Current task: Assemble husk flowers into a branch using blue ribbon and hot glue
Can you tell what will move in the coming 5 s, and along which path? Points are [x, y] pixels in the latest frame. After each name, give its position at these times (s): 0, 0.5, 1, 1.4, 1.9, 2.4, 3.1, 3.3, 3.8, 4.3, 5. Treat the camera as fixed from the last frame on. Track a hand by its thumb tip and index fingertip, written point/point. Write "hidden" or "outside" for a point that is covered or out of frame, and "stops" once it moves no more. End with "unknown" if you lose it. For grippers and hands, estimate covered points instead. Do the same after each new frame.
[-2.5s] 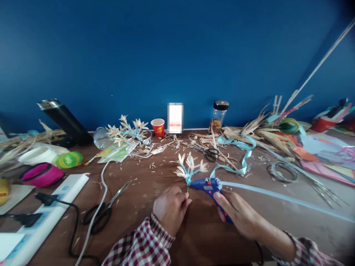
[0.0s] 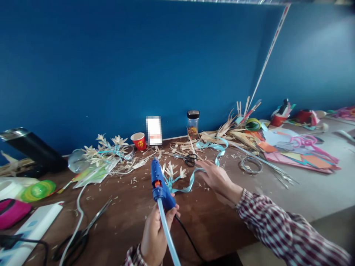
blue hot glue gun: [159, 186] [155, 189] [192, 181] [208, 173] [214, 183] [196, 186] [193, 186] [194, 186] [197, 185] stops
left hand: [174, 208]/[172, 198] [170, 210]/[168, 200] [194, 207]/[194, 197] [198, 224]/[198, 204] [175, 208]/[179, 201] stops
right hand: [202, 172]/[196, 165] [217, 172]/[213, 177] [195, 224]/[190, 191] [211, 197]/[202, 189] [219, 192]/[214, 203] [200, 189]/[196, 199] [198, 191]/[200, 203] [198, 190]/[198, 202] [200, 189]/[201, 202] [199, 192]/[202, 205] [201, 193]/[204, 206]

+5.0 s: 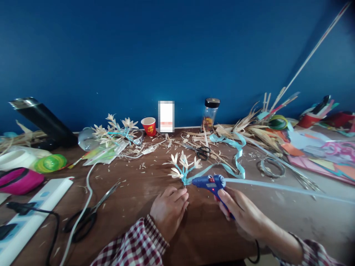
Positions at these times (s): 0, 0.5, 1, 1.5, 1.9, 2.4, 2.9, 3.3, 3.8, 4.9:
blue hot glue gun: [214, 183] [213, 181] [210, 184] [272, 168] [277, 165] stops
husk flower branch: [184, 169] [185, 169] [185, 169] [190, 168] [189, 168] [186, 169] [186, 163] [188, 160] [180, 159] [177, 159]
left hand: [186, 201]/[190, 195] [186, 201]/[190, 195] [186, 202]/[190, 195] [187, 201]/[190, 194] [186, 201]/[190, 195] [182, 181]/[180, 178] [189, 172]/[188, 175] [185, 169]/[181, 171] unknown
right hand: [218, 190]/[219, 204] [219, 187]/[217, 201] [217, 190]/[220, 205] [279, 181]/[279, 173] [282, 172]/[285, 166] [242, 179]/[239, 182] [192, 162]/[191, 164] [194, 161]/[194, 165] [193, 166]/[188, 167] [194, 161]/[193, 159]

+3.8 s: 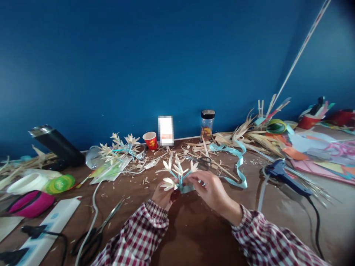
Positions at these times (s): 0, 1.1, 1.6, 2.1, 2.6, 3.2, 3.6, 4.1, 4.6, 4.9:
husk flower branch: [179, 174] [177, 175] [168, 171] [175, 176] [175, 176] [174, 176] [174, 174] [169, 170] [175, 169] [179, 172]
right hand: [193, 180]/[188, 181] [194, 174]/[192, 172] [191, 176]/[188, 180] [190, 178]/[187, 183] [188, 180]/[185, 186] [188, 182]/[193, 194] [186, 186]/[196, 197] [183, 191]/[181, 187] [182, 188]/[184, 198] [186, 181]/[183, 185]

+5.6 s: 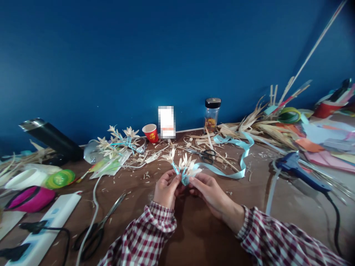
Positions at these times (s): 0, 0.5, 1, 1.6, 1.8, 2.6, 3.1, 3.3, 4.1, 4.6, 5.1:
husk flower branch: [183, 168] [181, 168] [180, 167] [180, 165] [181, 165] [176, 164] [169, 160] [162, 157] [184, 162] [185, 161] [179, 163]
right hand: [189, 178]/[187, 180] [189, 178]/[187, 181] [188, 183]/[195, 194] [189, 180]/[188, 186] [190, 178]/[188, 183] [187, 183]/[194, 194] [187, 193]/[187, 194] [192, 189]/[195, 195] [187, 187]/[186, 184] [189, 183]/[191, 180] [188, 191]/[188, 187]

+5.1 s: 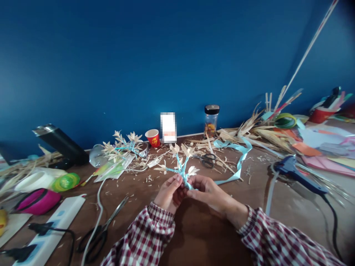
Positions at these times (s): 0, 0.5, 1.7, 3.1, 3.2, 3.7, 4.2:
husk flower branch: [181, 166] [182, 169] [183, 173] [181, 169] [181, 168] [185, 164] [196, 156]
left hand: [182, 177]/[183, 176] [185, 179]/[184, 183] [189, 182]/[187, 186] [188, 180]/[183, 175] [189, 181]/[183, 175] [186, 181]/[186, 179] [189, 187]/[192, 184]
right hand: [189, 192]/[190, 188] [191, 185]/[194, 190] [196, 191]/[194, 193] [196, 184]/[194, 187] [196, 183]/[194, 186] [194, 181]/[193, 184] [202, 170]/[203, 174]

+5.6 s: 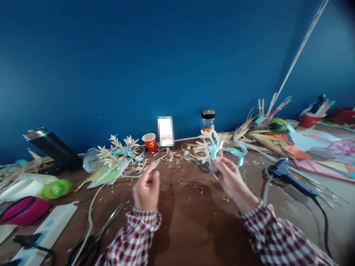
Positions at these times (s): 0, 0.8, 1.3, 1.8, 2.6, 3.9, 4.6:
husk flower branch: [211, 148] [180, 166] [180, 170] [178, 171] [174, 172] hidden [177, 170]
long light blue ribbon: [241, 157] [232, 167] [234, 167] [235, 168] [235, 168] [237, 169] [238, 172]
left hand: [157, 173]/[154, 165] [184, 183]/[185, 183] [185, 185]/[186, 184] [184, 185]/[184, 184] [179, 183]/[183, 184] unknown
right hand: [215, 161]/[218, 166] [186, 186]/[185, 188] [188, 188]/[191, 193] [189, 190]/[186, 192] [188, 187]/[190, 197] [189, 187]/[188, 194] [198, 178]/[193, 174]

